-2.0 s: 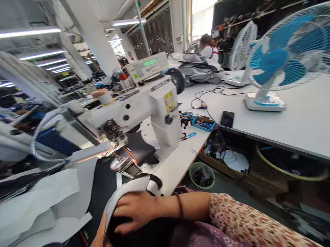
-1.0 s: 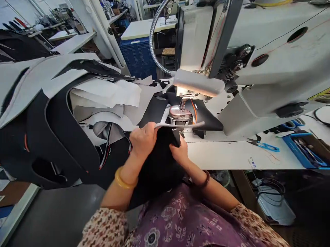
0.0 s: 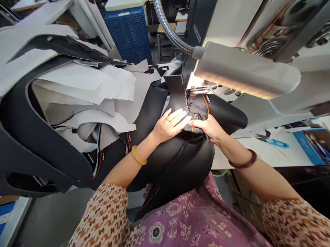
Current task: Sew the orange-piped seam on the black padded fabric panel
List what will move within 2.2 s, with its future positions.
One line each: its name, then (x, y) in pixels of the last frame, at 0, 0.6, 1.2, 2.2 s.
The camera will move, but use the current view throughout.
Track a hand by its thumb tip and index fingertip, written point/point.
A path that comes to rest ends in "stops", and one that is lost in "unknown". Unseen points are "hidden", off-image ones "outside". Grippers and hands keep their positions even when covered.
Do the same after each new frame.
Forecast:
black padded panel with orange piping: (183, 151) (187, 147) (189, 142) (182, 141)
left hand: (184, 129)/(189, 119) (184, 118)/(191, 110) (183, 116)/(191, 109) (166, 128)/(162, 124)
right hand: (188, 123)/(188, 118) (200, 99)/(203, 100) (197, 96)/(200, 94) (202, 138)/(211, 118)

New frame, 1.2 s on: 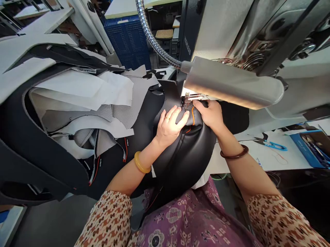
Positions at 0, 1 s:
black padded panel with orange piping: (187, 148) (180, 146)
left hand: (180, 122)/(187, 114) (164, 133)/(159, 129)
right hand: (193, 102)/(196, 99) (200, 143)/(208, 123)

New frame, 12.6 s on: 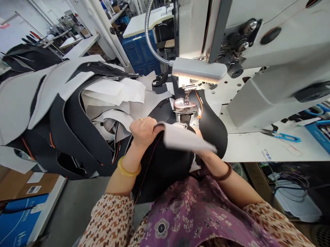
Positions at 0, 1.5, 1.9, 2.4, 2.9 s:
black padded panel with orange piping: (168, 161) (191, 142) (192, 141) (191, 139) (188, 137)
left hand: (164, 127)/(152, 131) (185, 113)/(190, 105) (185, 112)/(190, 106) (184, 111)/(190, 106) (184, 110)/(188, 105)
right hand: (181, 139)/(176, 132) (197, 97)/(199, 95) (196, 97)/(198, 93) (195, 95)/(196, 93) (197, 93)/(199, 92)

